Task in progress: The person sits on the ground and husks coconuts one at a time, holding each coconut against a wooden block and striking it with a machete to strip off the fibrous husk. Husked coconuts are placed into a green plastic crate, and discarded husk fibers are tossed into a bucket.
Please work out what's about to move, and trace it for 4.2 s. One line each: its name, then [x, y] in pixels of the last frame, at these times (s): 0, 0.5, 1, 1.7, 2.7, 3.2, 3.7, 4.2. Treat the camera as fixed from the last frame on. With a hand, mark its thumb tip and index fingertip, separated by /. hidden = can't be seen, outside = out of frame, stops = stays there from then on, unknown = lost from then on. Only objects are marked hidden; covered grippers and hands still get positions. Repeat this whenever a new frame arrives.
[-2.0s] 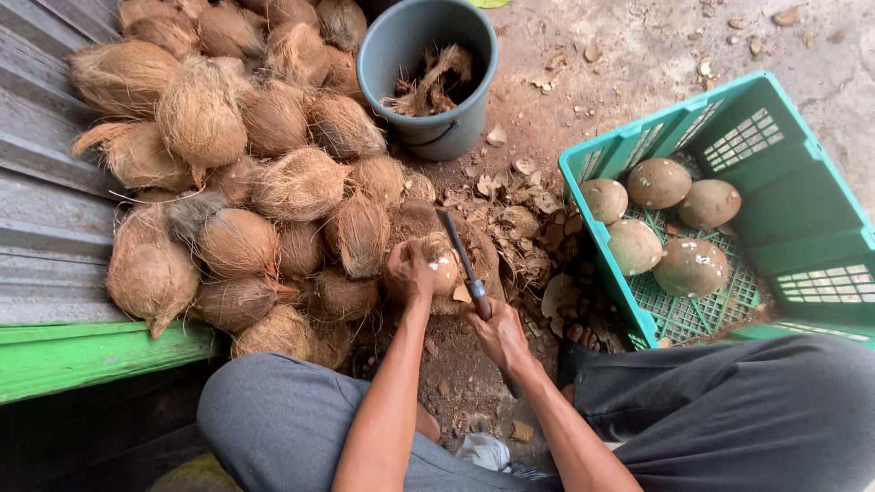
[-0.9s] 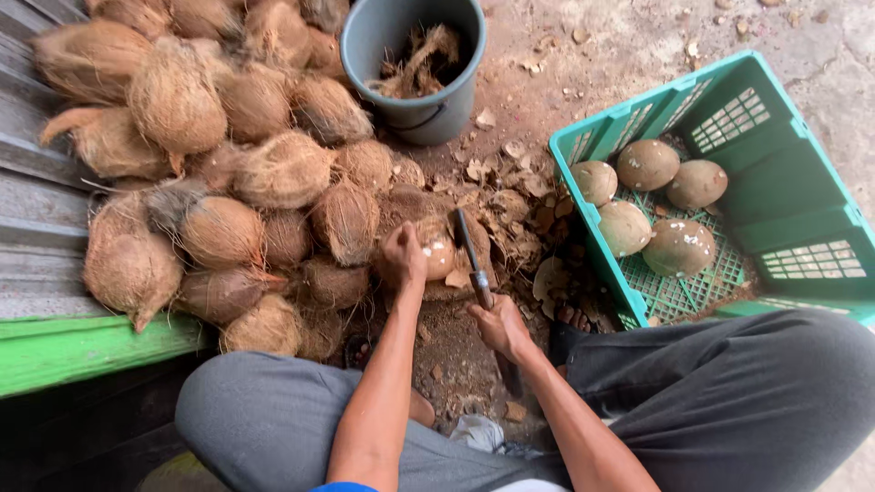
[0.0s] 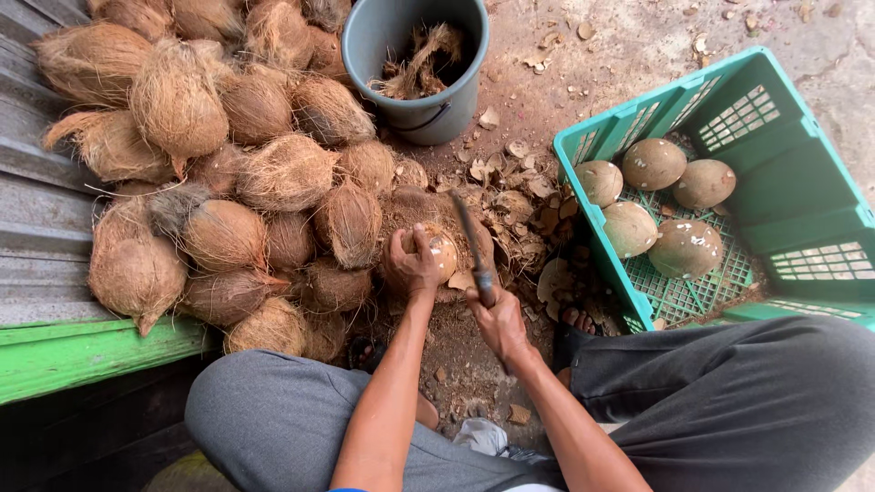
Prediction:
machete: [481, 273] [482, 280] [494, 255] [478, 276] [492, 273] [496, 258] [477, 275] [484, 270]
left hand: [418, 223]/[409, 229] [416, 220]/[411, 226] [408, 221]/[387, 234] [421, 227]/[401, 231] [423, 224]/[390, 225] [409, 218]/[410, 228] [413, 224]/[416, 231] [415, 213]/[420, 218]
right hand: [472, 295]/[481, 310] [463, 295]/[469, 311] [479, 284]/[480, 295] [474, 303]/[475, 313] [497, 293]/[508, 298] [481, 285]/[491, 297] [469, 289]/[473, 302] [473, 295]/[483, 308]

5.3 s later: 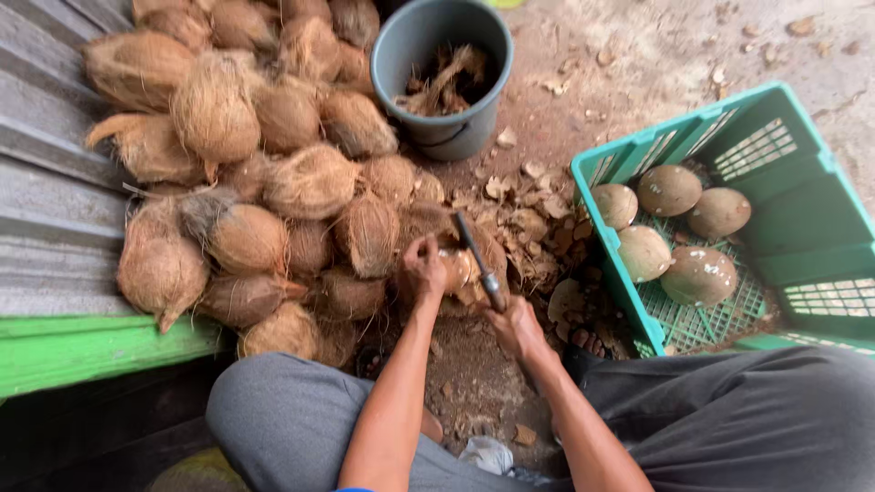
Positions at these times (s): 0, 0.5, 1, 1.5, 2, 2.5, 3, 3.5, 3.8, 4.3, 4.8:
machete: [487, 279] [489, 281] [492, 286] [508, 269] [489, 284] [500, 282] [486, 288] stops
left hand: [428, 242]/[430, 252] [428, 233]/[431, 243] [434, 239]/[431, 243] [453, 245]/[429, 232] [437, 234]/[437, 242] [430, 239]/[432, 240] [432, 243]/[428, 244] [425, 239]/[422, 238] [459, 251]/[419, 230] [432, 243]/[409, 233] [437, 243]/[416, 232]
right hand: [481, 304]/[481, 319] [481, 303]/[498, 319] [484, 309]/[506, 326] [489, 293]/[502, 314] [485, 301]/[489, 317] [479, 297]/[493, 317] [482, 299]/[493, 324] [475, 324]/[488, 335] [477, 319]/[491, 332] [478, 310]/[482, 323] [481, 316]/[482, 321]

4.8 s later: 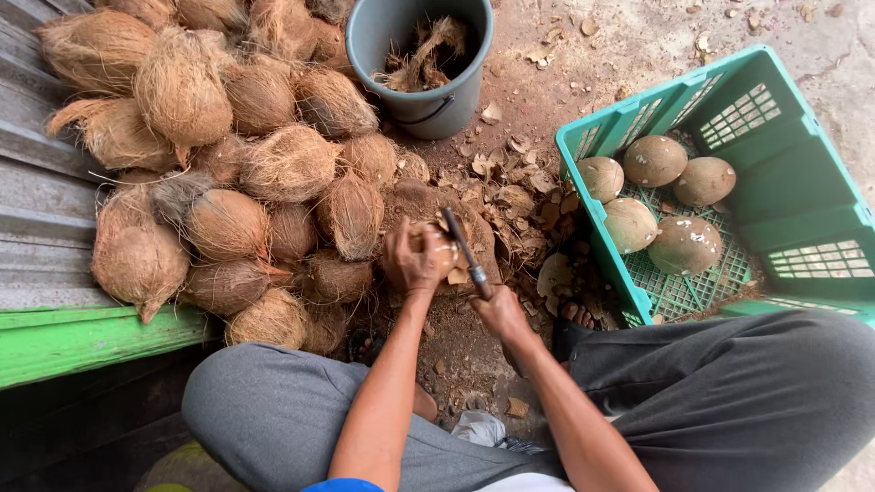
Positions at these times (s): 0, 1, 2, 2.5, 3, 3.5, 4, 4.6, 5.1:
left hand: [425, 225]/[404, 214] [431, 236]/[417, 220] [435, 235]/[421, 233] [436, 229]/[411, 218] [407, 220]/[384, 216] [418, 228]/[404, 228] [417, 233]/[400, 232] [419, 230]/[399, 225] [416, 230]/[392, 223]
right hand: [472, 295]/[473, 301] [470, 300]/[487, 311] [475, 293]/[482, 307] [471, 285]/[479, 297] [465, 304]/[479, 318] [464, 307]/[479, 318] [463, 299]/[466, 308] [463, 287]/[473, 300] [470, 288]/[473, 298]

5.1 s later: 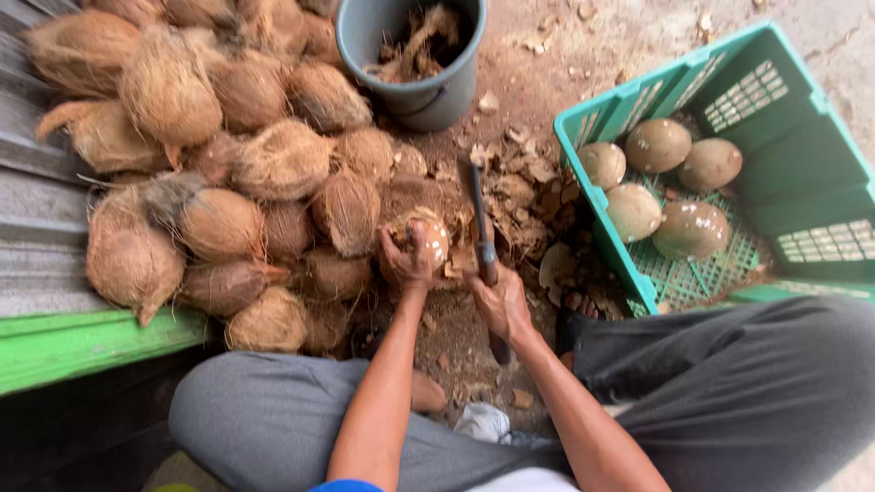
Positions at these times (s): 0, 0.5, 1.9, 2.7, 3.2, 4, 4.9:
machete: [485, 251] [479, 264] [479, 258] [476, 252] [484, 251] [472, 252] [468, 263]
left hand: [414, 220]/[389, 215] [408, 220]/[386, 214] [416, 209]/[412, 207] [414, 217]/[410, 213] [423, 213]/[420, 210] [417, 217]/[389, 209] [412, 217]/[398, 215]
right hand: [471, 277]/[475, 288] [493, 290]/[490, 291] [469, 271]/[477, 290] [467, 281]/[481, 296] [472, 273]/[483, 289] [464, 275]/[479, 292] [465, 286]/[479, 297]

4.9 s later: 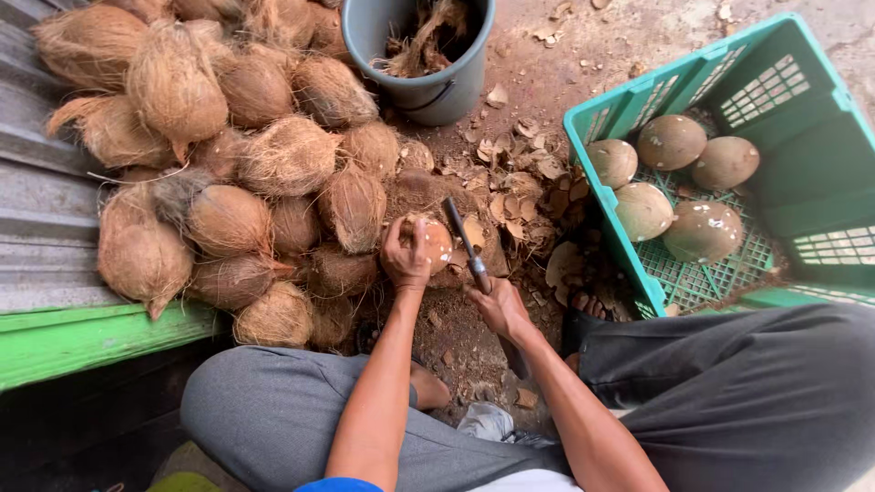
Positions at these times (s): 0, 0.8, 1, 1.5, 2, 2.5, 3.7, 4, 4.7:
machete: [476, 264] [466, 277] [480, 267] [479, 263] [479, 262] [478, 259] [470, 269] [558, 229] [491, 255]
partly shelled brown coconut: [424, 243] [422, 246] [430, 240] [429, 239] [430, 241] [430, 242] [394, 216] [419, 232] [436, 241]
left hand: [420, 218]/[407, 214] [423, 222]/[408, 222] [435, 215]/[418, 209] [423, 208]/[421, 212] [419, 211]/[417, 216] [420, 210]/[419, 215] [396, 213]/[373, 202] [430, 232]/[403, 203] [438, 210]/[431, 216]
right hand: [472, 287]/[486, 299] [459, 299]/[465, 305] [464, 293]/[475, 307] [470, 285]/[476, 297] [471, 282]/[472, 289] [474, 287]/[474, 297] [470, 299]/[492, 306] [535, 248]/[547, 259] [482, 277]/[489, 282]

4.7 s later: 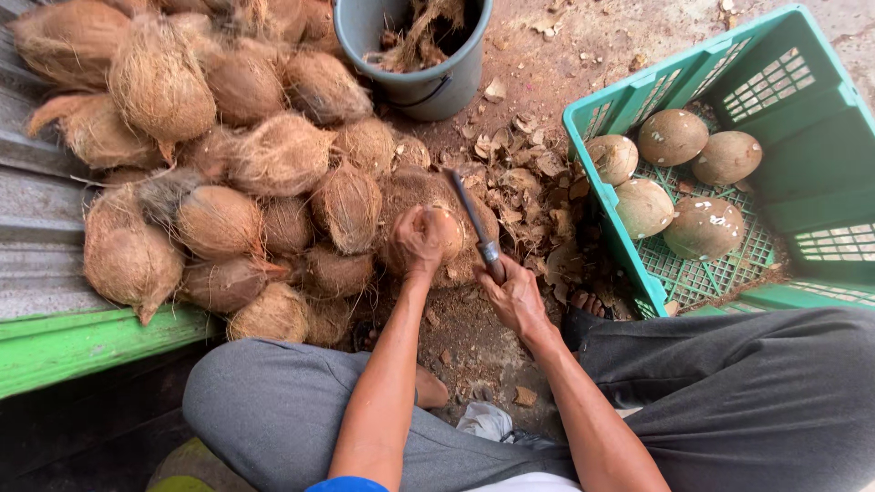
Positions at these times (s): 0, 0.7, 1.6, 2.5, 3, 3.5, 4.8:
left hand: [434, 204]/[427, 210] [424, 199]/[426, 206] [423, 200]/[421, 210] [406, 204]/[418, 227] [415, 191]/[423, 211] [412, 199]/[419, 211] [451, 221]/[416, 201]

